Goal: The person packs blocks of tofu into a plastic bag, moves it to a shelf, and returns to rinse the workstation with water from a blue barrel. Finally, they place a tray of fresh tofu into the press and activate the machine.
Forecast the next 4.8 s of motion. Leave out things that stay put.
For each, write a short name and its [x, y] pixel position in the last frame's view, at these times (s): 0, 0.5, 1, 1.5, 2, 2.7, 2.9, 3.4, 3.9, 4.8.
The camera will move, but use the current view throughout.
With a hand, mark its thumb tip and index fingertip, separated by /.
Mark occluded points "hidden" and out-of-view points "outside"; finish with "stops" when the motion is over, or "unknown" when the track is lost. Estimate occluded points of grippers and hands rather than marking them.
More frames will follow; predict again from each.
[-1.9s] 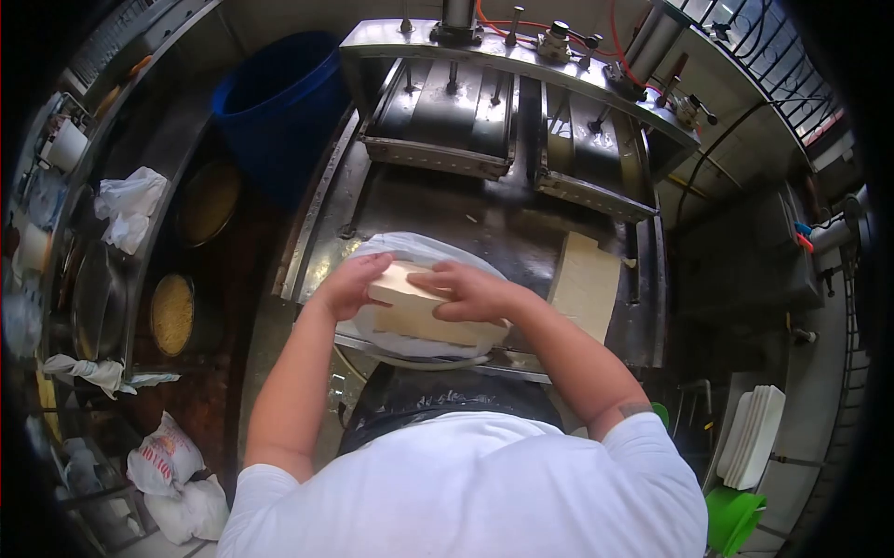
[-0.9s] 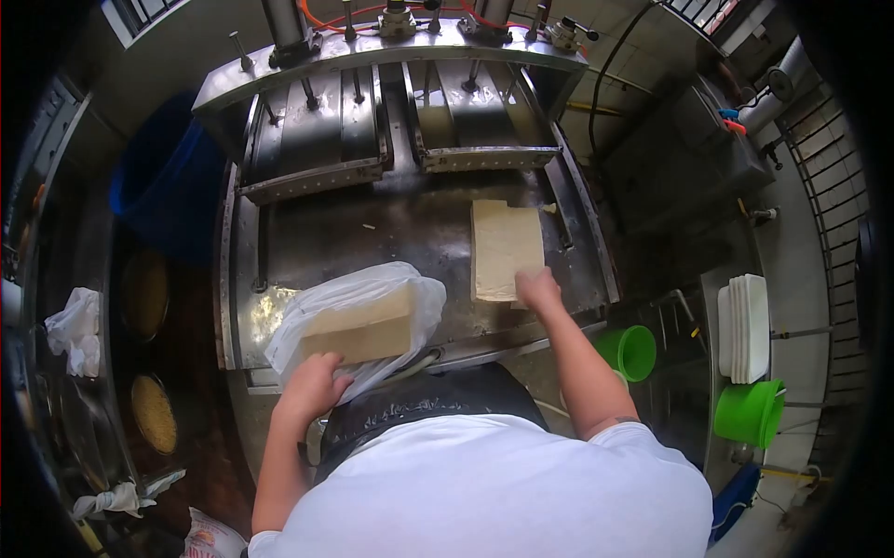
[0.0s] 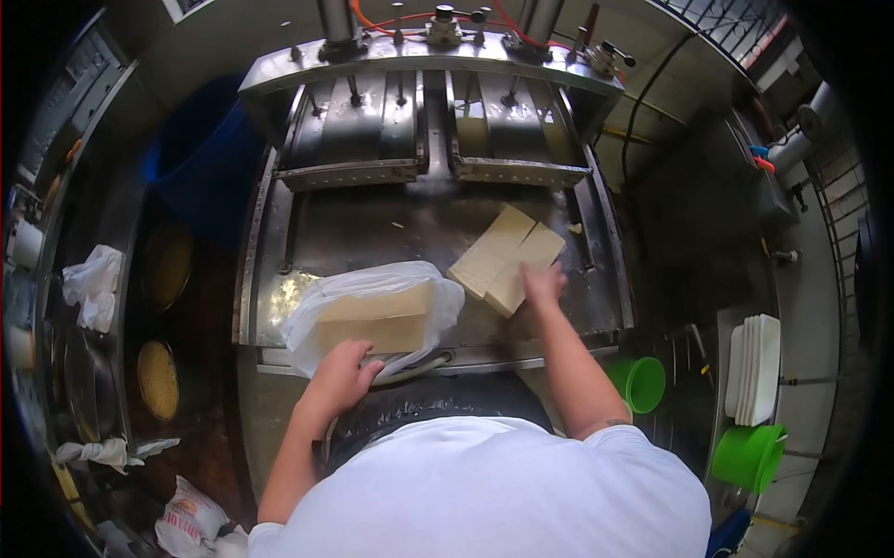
white plastic bag: [372, 318] [368, 320] [366, 315] [362, 307] [362, 307] [379, 307] [380, 305] [362, 301] [361, 300] [358, 341]
tofu block: [525, 269] [515, 285] [491, 295] [374, 347] [366, 337] [352, 319] stops
tofu block: [490, 250] [490, 248] [490, 248] [490, 248] [490, 248] [490, 248] [490, 248] [492, 254] [514, 275] [349, 302]
left hand: [379, 361]/[369, 344] [357, 366]/[348, 353] [394, 349]/[386, 328] [341, 342]/[339, 329] [347, 350]/[320, 318] [322, 320]/[298, 295] [330, 329]/[303, 299] [378, 372]/[368, 349] [428, 345]/[426, 330] [305, 297]/[307, 291]
right hand: [522, 262]/[553, 260] [529, 253]/[546, 237] [508, 301]/[523, 279] [424, 325]/[425, 319] [408, 353]/[426, 299] [470, 323]/[466, 309] [499, 262]/[503, 239] [500, 281]/[470, 253] [510, 276]/[512, 254] [403, 270]/[381, 262]

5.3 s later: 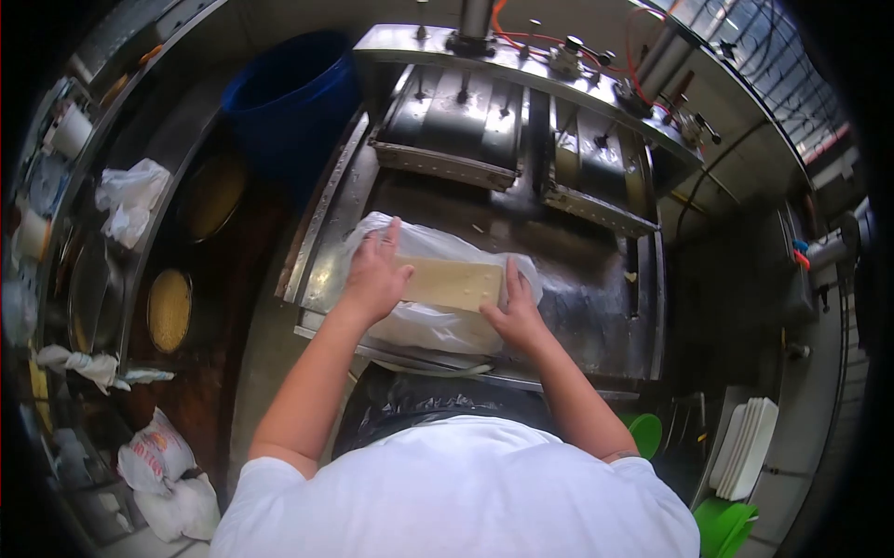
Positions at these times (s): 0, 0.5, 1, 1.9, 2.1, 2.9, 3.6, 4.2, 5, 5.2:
white plastic bag: [440, 296] [449, 300] [479, 299] [450, 304] [441, 298] [412, 299] [323, 297] [109, 251] [109, 144] [120, 138]
tofu block: [452, 308] [452, 308] [453, 314] [454, 325] [418, 325] hidden hidden hidden hidden hidden
tofu block: [447, 283] [452, 286] [452, 286] [446, 287] [439, 285] [422, 287] [332, 288] [132, 267] hidden hidden
left hand: [407, 267]/[391, 217] [390, 351]/[394, 340] [452, 351]/[445, 326] [379, 302]/[373, 299] [366, 275]/[362, 271] [325, 289]/[329, 288] [241, 236]/[244, 249] [79, 266]/[87, 269] [107, 147]/[109, 146] [124, 137]/[125, 135]
right hand: [490, 303]/[506, 262] [595, 297]/[598, 295] [632, 290]/[631, 284] [503, 314]/[513, 279] [494, 284]/[496, 271] [512, 280]/[509, 280] [482, 193]/[480, 187] [169, 150]/[175, 149] [125, 101]/[124, 101] [129, 119]/[128, 115]

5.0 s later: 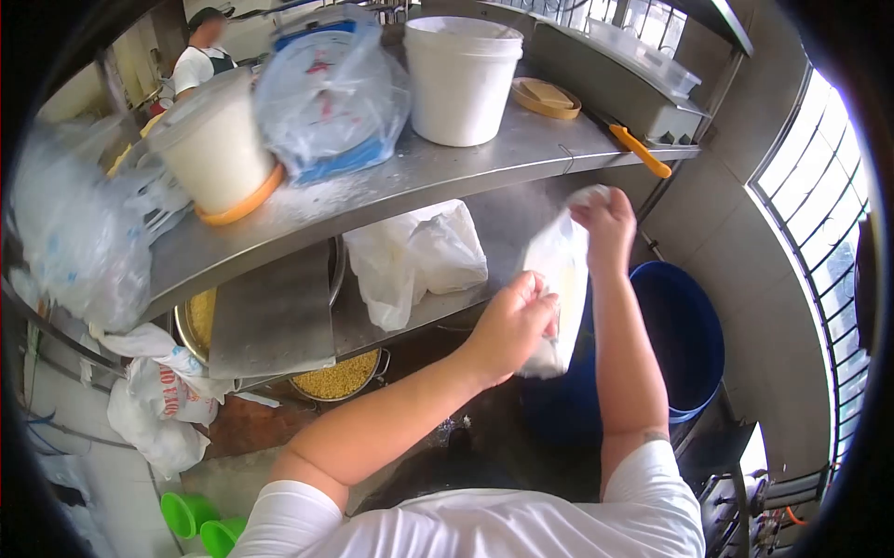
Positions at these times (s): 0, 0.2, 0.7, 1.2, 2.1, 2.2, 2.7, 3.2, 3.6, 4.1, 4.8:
white plastic bag: [556, 286] [530, 228] [514, 238] [509, 232] stops
left hand: [556, 296]/[557, 299] [546, 253]/[546, 247] [503, 330]/[496, 305] [370, 431]/[370, 423] outside outside outside outside outside outside outside
right hand: [592, 190]/[589, 185] [537, 184]/[537, 173] [522, 242]/[544, 251] [532, 439]/[528, 441] outside outside outside outside outside outside outside

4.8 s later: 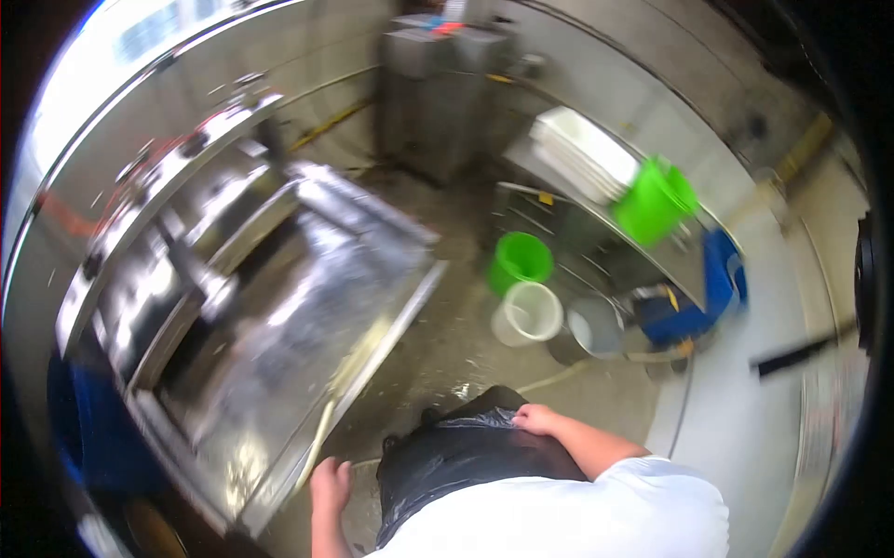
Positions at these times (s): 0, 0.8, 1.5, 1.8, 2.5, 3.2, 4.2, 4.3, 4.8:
left hand: [347, 461]/[338, 459] [681, 413]/[677, 405] [723, 318]/[717, 315] [713, 282]/[707, 279] [729, 314]/[723, 315] [706, 452]/[697, 459] outside outside outside
right hand: [511, 418]/[516, 415] [693, 426]/[689, 427] [725, 343]/[723, 343] [724, 308]/[722, 309] [721, 265]/[715, 269] [706, 414]/[698, 413] outside outside outside

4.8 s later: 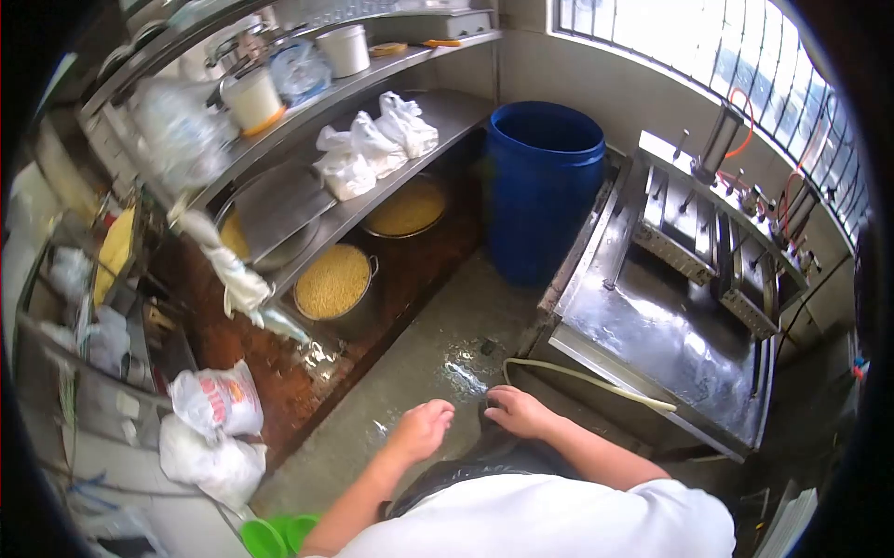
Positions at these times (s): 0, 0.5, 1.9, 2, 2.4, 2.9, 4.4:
white plastic jug scoop: hidden [549, 134] [527, 178] [535, 165] [545, 146] [598, 119] [537, 167]
left hand: [453, 415]/[451, 412] [453, 248]/[445, 246] [547, 208]/[547, 209] [549, 186]/[548, 184] [552, 141]/[550, 142] [619, 129]/[625, 129] [538, 182]/[540, 179]
right hand: [490, 406]/[491, 386] [527, 225]/[539, 215] [548, 138]/[560, 140] [548, 139]/[560, 140] [551, 142]/[564, 138] [623, 181]/[628, 191] [580, 170]/[589, 177]

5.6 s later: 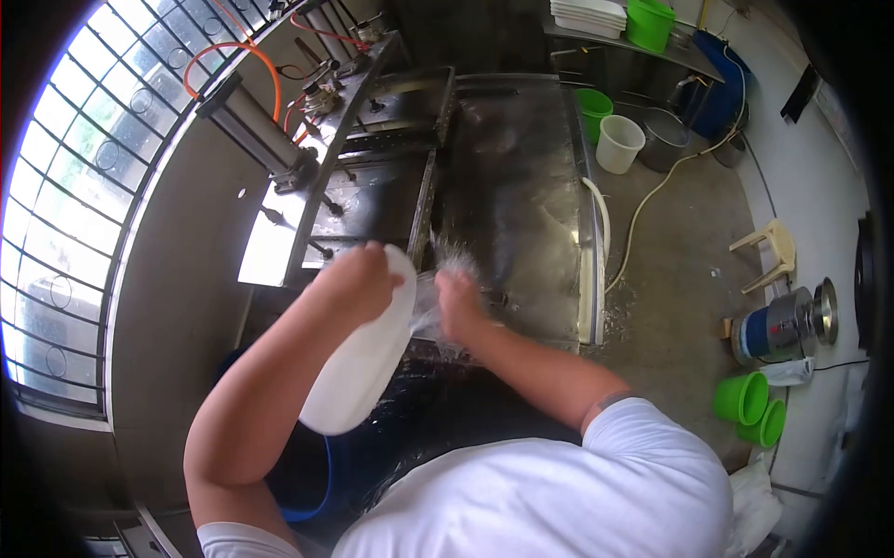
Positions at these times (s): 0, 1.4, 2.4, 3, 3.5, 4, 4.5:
white plastic jug scoop: [360, 352] [313, 453] [279, 414] [263, 282] [247, 414] [327, 476] hidden
left hand: [399, 275]/[371, 263] [317, 459]/[309, 449] [273, 409]/[267, 403] [269, 188]/[257, 185] [218, 356]/[200, 350] [363, 416]/[347, 406] [645, 321]/[630, 316]
right hand: [439, 268]/[439, 270] [314, 442]/[289, 421] [306, 428]/[283, 402] [365, 160]/[364, 164] [412, 355]/[412, 356] [613, 418]/[617, 415] [705, 411]/[703, 418]

